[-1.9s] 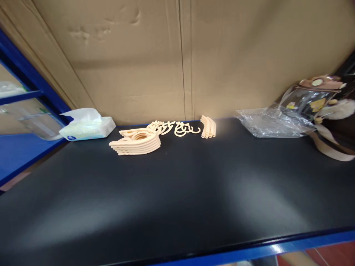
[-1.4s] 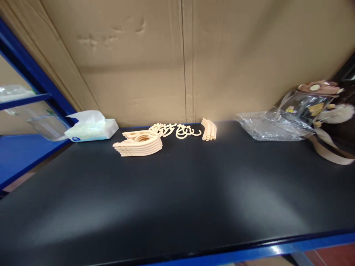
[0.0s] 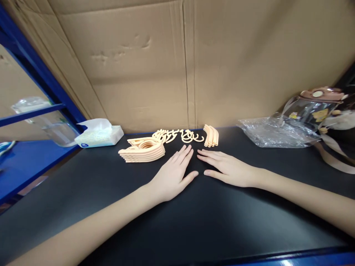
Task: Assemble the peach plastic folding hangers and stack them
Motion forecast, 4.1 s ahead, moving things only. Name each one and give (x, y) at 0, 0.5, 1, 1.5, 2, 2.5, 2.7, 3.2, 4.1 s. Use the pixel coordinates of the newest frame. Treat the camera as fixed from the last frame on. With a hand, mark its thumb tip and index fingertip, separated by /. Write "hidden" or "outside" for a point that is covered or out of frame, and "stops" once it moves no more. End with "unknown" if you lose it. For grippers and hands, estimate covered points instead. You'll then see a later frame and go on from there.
peach curved hanger arm: hidden hidden hidden hidden hidden hidden hidden (217, 132) (203, 170)
peach curved hanger arm: hidden hidden hidden hidden hidden hidden hidden (219, 135) (203, 166)
left hand: (198, 173)/(195, 152) (196, 185)/(194, 159) (196, 185)/(193, 159) unknown
right hand: (205, 175)/(197, 157) (206, 174)/(198, 157) (205, 174)/(198, 155) (212, 127)/(217, 123) (207, 129)/(214, 129) (216, 130)/(218, 127) (216, 130)/(218, 129) (215, 130)/(219, 130) (208, 172)/(209, 172)

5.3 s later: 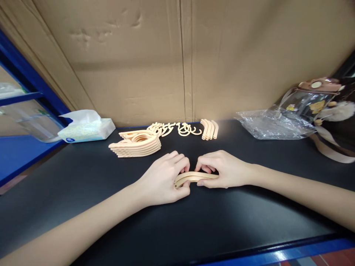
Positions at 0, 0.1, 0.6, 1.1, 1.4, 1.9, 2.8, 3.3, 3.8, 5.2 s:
peach curved hanger arm: (193, 179) (193, 179) (201, 181) stops
peach hanger hook: (197, 134) (197, 134) (197, 134) (197, 134) (197, 134) (194, 133) (202, 150) (205, 154) stops
left hand: (186, 182)/(184, 177) (185, 182)/(184, 177) (188, 174)/(187, 172) (177, 160)/(185, 152) (177, 161)/(185, 151) (177, 161)/(184, 152) (177, 161)/(184, 152) (178, 161)/(184, 152) (179, 161)/(185, 152) (158, 115)/(155, 116)
right hand: (200, 185)/(201, 176) (199, 185)/(201, 176) (197, 176)/(199, 175) (197, 165)/(198, 169) (199, 143)/(199, 145) (194, 133)/(198, 134) (212, 157)/(212, 159) (214, 160)/(215, 162) (210, 158)/(214, 160) (209, 162)/(221, 169)

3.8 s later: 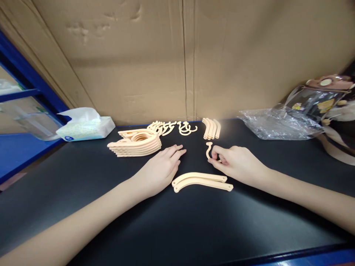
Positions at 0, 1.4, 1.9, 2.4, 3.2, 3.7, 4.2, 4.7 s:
peach hanger body piece: (138, 131) (138, 131) (140, 130) (152, 136) (181, 149) (184, 153) (187, 152) (184, 150)
left hand: (180, 162)/(186, 152) (159, 114)/(155, 114) (160, 128)/(153, 128) unknown
right hand: (213, 159)/(216, 161) (212, 163)/(224, 170) (213, 163)/(225, 170) (213, 164)/(225, 171) (212, 165)/(225, 172) (211, 166)/(227, 172) stops

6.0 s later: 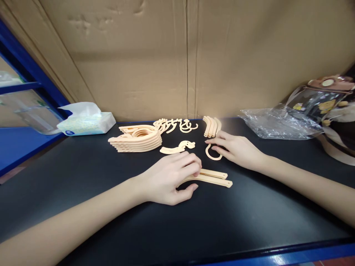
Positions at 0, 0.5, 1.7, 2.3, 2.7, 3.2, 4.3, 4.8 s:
peach curved hanger arm: (204, 179) (203, 179) (204, 168) (179, 166) (186, 165) (188, 168) (193, 158) (197, 159)
peach hanger hook: (207, 152) (206, 150) (216, 140) (215, 139) (216, 139) (215, 141) (218, 137) (217, 137)
left hand: (195, 185)/(195, 181) (195, 182)/(192, 179) (201, 169)/(201, 163) (186, 147)/(189, 159) (195, 169)/(185, 173) (195, 172)/(184, 177) (192, 161)/(196, 157) (193, 163)/(200, 155)
right hand: (216, 146)/(207, 142) (217, 145)/(217, 147) (212, 150)/(215, 154) (212, 151)/(216, 155) (212, 151)/(215, 155) (210, 154)/(214, 157) (213, 146)/(213, 144) (212, 149)/(212, 147)

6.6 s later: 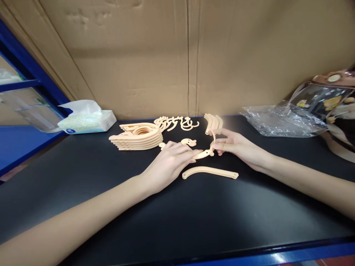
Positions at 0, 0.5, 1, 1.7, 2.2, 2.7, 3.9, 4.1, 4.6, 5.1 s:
right hand: (211, 146)/(207, 135) (211, 147)/(207, 135) (212, 147)/(208, 134) (214, 141)/(210, 129) (214, 141)/(210, 128) (212, 144)/(208, 130) (211, 148)/(210, 135) stops

